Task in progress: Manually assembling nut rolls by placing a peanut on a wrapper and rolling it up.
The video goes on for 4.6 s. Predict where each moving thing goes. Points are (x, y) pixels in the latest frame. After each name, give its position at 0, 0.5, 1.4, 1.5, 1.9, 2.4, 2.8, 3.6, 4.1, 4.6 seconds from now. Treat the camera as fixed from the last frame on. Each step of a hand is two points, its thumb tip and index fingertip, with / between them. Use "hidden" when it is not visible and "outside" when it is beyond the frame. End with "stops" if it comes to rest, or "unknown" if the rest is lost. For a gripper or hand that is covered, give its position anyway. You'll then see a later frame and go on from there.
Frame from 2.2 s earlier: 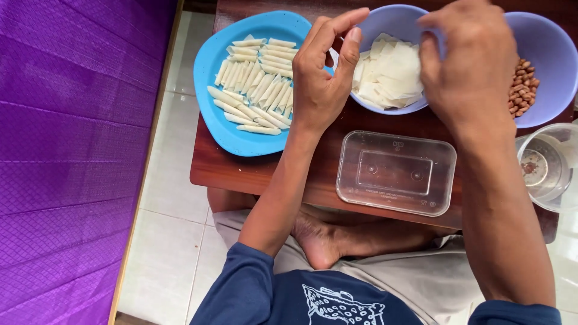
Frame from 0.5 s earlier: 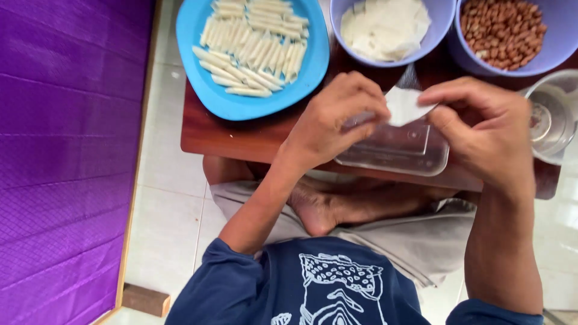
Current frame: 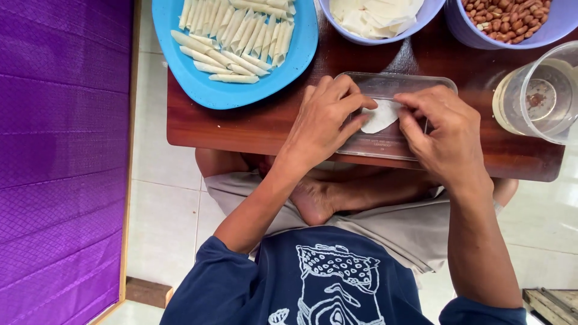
white pastry wrapper: (381, 116) (387, 109) hidden hidden hidden (384, 132) (382, 123) (384, 115) stops
left hand: (364, 118)/(374, 108) (372, 115)/(377, 104) (456, 72)/(468, 56) (456, 49)/(472, 33) (438, 64)/(457, 45) (364, 121)/(392, 113) (378, 113)/(382, 102) (381, 135)/(384, 130) (380, 140)/(380, 131) (381, 138)/(379, 135)
right hand: (403, 114)/(397, 96) (412, 108)/(403, 93) (516, 23)/outside (509, 20)/(496, 1) (478, 24)/(475, 8) (431, 119)/(422, 103) (413, 130)/(410, 119) (404, 132)/(402, 121) (394, 134)/(386, 116) (395, 141)/(392, 122)

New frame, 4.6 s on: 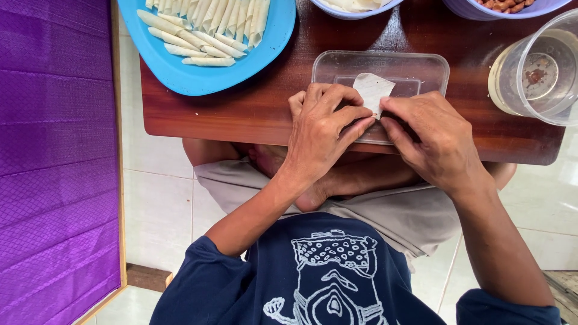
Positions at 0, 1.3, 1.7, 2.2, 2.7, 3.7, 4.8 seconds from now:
white pastry wrapper: (373, 91) (378, 95) (380, 105) (369, 102) (368, 101) (351, 114) (348, 115)
left hand: (372, 120)/(371, 117) (371, 119)/(370, 110) (379, 112)/(379, 101) (363, 98)/(362, 75) (359, 98)/(364, 83) (338, 118)/(345, 113) (330, 117)/(339, 97)
right hand: (388, 122)/(384, 102) (377, 122)/(374, 120) (397, 105)/(396, 100) (395, 95)/(394, 83) (377, 106)/(377, 89) (335, 128)/(355, 136) (394, 117)/(402, 105)

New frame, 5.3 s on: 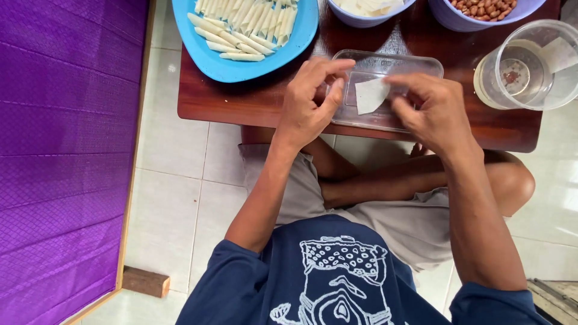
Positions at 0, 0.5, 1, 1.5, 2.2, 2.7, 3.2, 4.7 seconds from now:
white pastry wrapper: (371, 95) (377, 85) (374, 82) (371, 85) (371, 79) (372, 84) (375, 85) (373, 80)
peanut: hidden hidden hidden hidden hidden hidden (402, 91) (368, 95)
left hand: (342, 86)/(351, 65) (373, 97)/(365, 86) (368, 104)/(369, 92) (362, 110)/(364, 102) (369, 104)/(368, 101) (358, 91)/(367, 90) (366, 95)/(365, 84) (363, 105)/(360, 105)
right hand: (400, 100)/(387, 80) (423, 80)/(399, 85) (416, 68)/(411, 60) (394, 91)/(386, 84) (397, 93)/(394, 82) (400, 96)/(401, 88) (402, 97)/(403, 89) (366, 106)/(374, 84)

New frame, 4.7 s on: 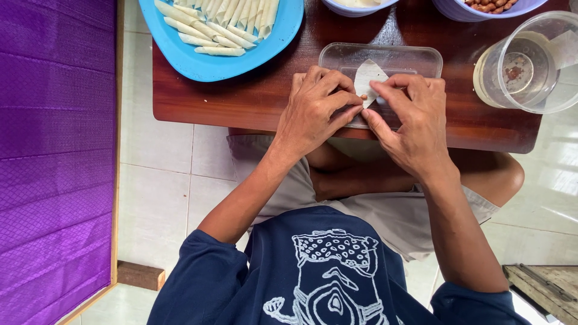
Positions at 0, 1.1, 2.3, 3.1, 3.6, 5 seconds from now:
left hand: (358, 107)/(355, 107) (362, 106)/(361, 103) (363, 103)/(361, 100) (365, 103)/(362, 101) (365, 99)/(364, 97) (364, 95)/(360, 91)
right hand: (361, 108)/(370, 85) (368, 102)/(369, 102) (368, 97)/(370, 100) (371, 94)/(378, 101) (371, 94)/(375, 97) (368, 91)/(372, 94)

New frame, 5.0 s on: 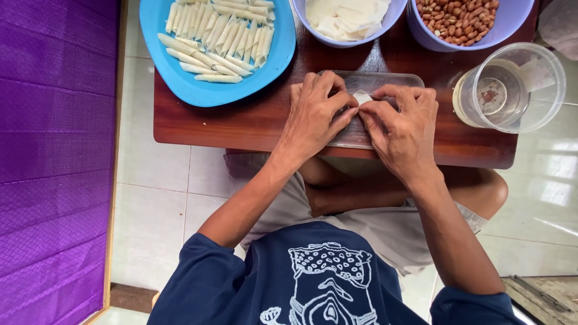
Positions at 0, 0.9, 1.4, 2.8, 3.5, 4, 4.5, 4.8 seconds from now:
white pastry wrapper: (362, 100) (361, 104) (359, 104) (259, 81) (241, 13) (244, 17) hidden hidden
left hand: (356, 110)/(352, 107) (355, 115)/(350, 94) (363, 113)/(359, 90) (247, 101)/(230, 79) (238, 30)/(232, 22) (241, 32)/(234, 24) (232, 22)/(230, 10) (261, 22)/(260, 14)
right hand: (360, 107)/(363, 110) (367, 103)/(364, 100) (366, 106)/(356, 111) (265, 82)/(262, 84) (253, 7)/(256, 5) (258, 2)/(258, 2) outside outside

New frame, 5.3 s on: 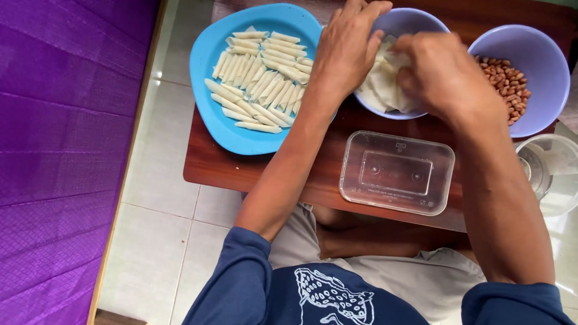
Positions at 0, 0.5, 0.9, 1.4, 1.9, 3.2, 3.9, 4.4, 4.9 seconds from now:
white pastry wrapper: hidden hidden hidden hidden (389, 36) (417, 52) (406, 38) (411, 61) (402, 57)
left hand: (377, 34)/(387, 4) (362, 35)/(384, 7) (360, 35)/(380, 7) (379, 12)/outside (387, 22)/outside (407, 47)/(419, 19) (391, 34)/(403, 8) (419, 79)/(419, 35) (409, 62)/(417, 30)
right hand: (413, 80)/(397, 51) (417, 62)/(397, 42) (401, 79)/(397, 72) (409, 42)/(410, 41) (403, 77)/(398, 59) (436, 44)/(434, 15) (425, 61)/(425, 38) (431, 63)/(430, 37) (420, 67)/(426, 10)

